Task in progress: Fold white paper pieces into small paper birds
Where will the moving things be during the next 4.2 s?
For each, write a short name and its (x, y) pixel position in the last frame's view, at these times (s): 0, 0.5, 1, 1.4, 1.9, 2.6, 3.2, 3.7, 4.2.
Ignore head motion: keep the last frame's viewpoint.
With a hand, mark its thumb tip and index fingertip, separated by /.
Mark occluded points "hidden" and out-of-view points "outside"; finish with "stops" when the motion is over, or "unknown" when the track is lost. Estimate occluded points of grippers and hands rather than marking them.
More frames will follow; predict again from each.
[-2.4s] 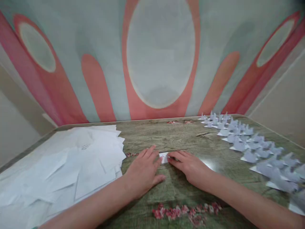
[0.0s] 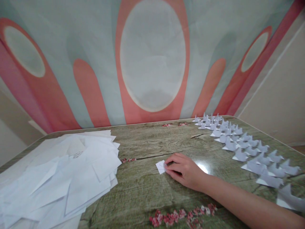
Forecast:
small folded white paper: (162, 167) (164, 171) (163, 169) (166, 166) (165, 169) (168, 168) stops
right hand: (169, 172)/(166, 173) (170, 174)/(167, 174) (170, 173)/(168, 174) (170, 170)/(172, 166) (171, 170)/(172, 172) stops

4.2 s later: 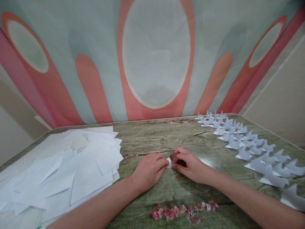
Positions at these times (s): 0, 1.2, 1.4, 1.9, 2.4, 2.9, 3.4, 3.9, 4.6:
left hand: (167, 166)/(169, 167) (166, 167)/(168, 168) (167, 168)/(167, 169) (166, 167)/(167, 168) (166, 169)/(169, 167) (169, 177)/(170, 168) stops
right hand: (175, 166)/(175, 168) (175, 164)/(174, 165) (175, 165)/(174, 165) (174, 166)/(174, 167) (173, 164)/(174, 167) (174, 163)/(174, 165) (185, 163)/(172, 162) (189, 173)/(171, 168) (182, 173)/(171, 169)

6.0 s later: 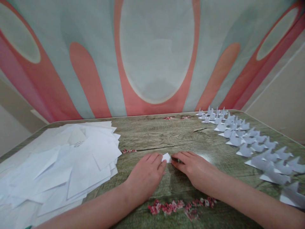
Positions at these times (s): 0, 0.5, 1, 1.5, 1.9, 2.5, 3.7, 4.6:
left hand: (164, 172)/(167, 162) (164, 177)/(168, 164) (162, 164)/(166, 161) (166, 160)/(165, 160) (167, 159)/(165, 160) (165, 159)/(165, 160) (160, 157)/(160, 150) (167, 175)/(166, 161)

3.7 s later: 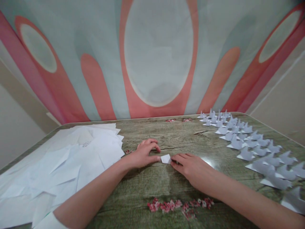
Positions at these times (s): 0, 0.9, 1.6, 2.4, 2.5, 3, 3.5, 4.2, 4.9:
left hand: (160, 158)/(161, 152) (166, 175)/(166, 162) (165, 172)/(168, 158) (165, 171)/(170, 158) (166, 171)/(171, 158) (165, 168)/(170, 164) (165, 169)/(168, 169) (167, 182)/(171, 170) (167, 183)/(169, 168)
right hand: (179, 168)/(171, 164) (179, 168)/(171, 165) (177, 159)/(168, 155) (176, 163)/(167, 158) (176, 163)/(167, 159) (174, 165)/(168, 168) (174, 166)/(171, 166) (173, 162)/(173, 165) (173, 161)/(173, 163)

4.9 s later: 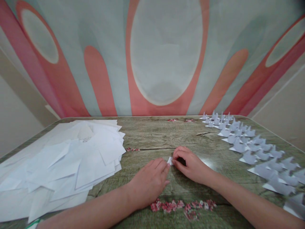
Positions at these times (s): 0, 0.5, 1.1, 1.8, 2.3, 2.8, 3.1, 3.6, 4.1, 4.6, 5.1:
left hand: (169, 183)/(171, 167) (170, 188)/(173, 172) (170, 190)/(171, 169) (170, 192)/(173, 169) (171, 192)/(173, 167) (172, 191)/(175, 168) (171, 188)/(174, 169) (170, 185)/(174, 169) (171, 185)/(174, 169) (170, 185)/(171, 170) (168, 180)/(172, 167)
right hand: (175, 161)/(175, 163) (177, 161)/(176, 164) (177, 162)/(176, 163) (176, 162)/(175, 163) (177, 161)/(175, 161) (176, 161)/(176, 162) (177, 161)/(177, 162) (177, 161)/(178, 162) (183, 164)/(170, 160) (180, 166)/(172, 162) (180, 166)/(171, 161)

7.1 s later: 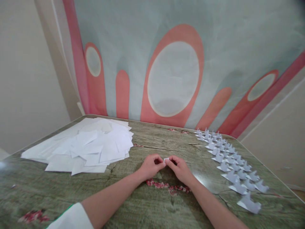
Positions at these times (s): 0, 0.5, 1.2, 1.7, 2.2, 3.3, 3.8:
left hand: (166, 164)/(163, 166) (165, 159)/(165, 162) (165, 160)/(165, 162) (165, 159)/(164, 160) (165, 159)/(164, 161) (165, 160)/(164, 155) (162, 158)/(166, 156)
right hand: (167, 161)/(167, 165) (169, 161)/(170, 166) (168, 161)/(168, 162) (168, 160)/(168, 162) (167, 162)/(166, 162) (169, 159)/(169, 160) (170, 160)/(167, 157)

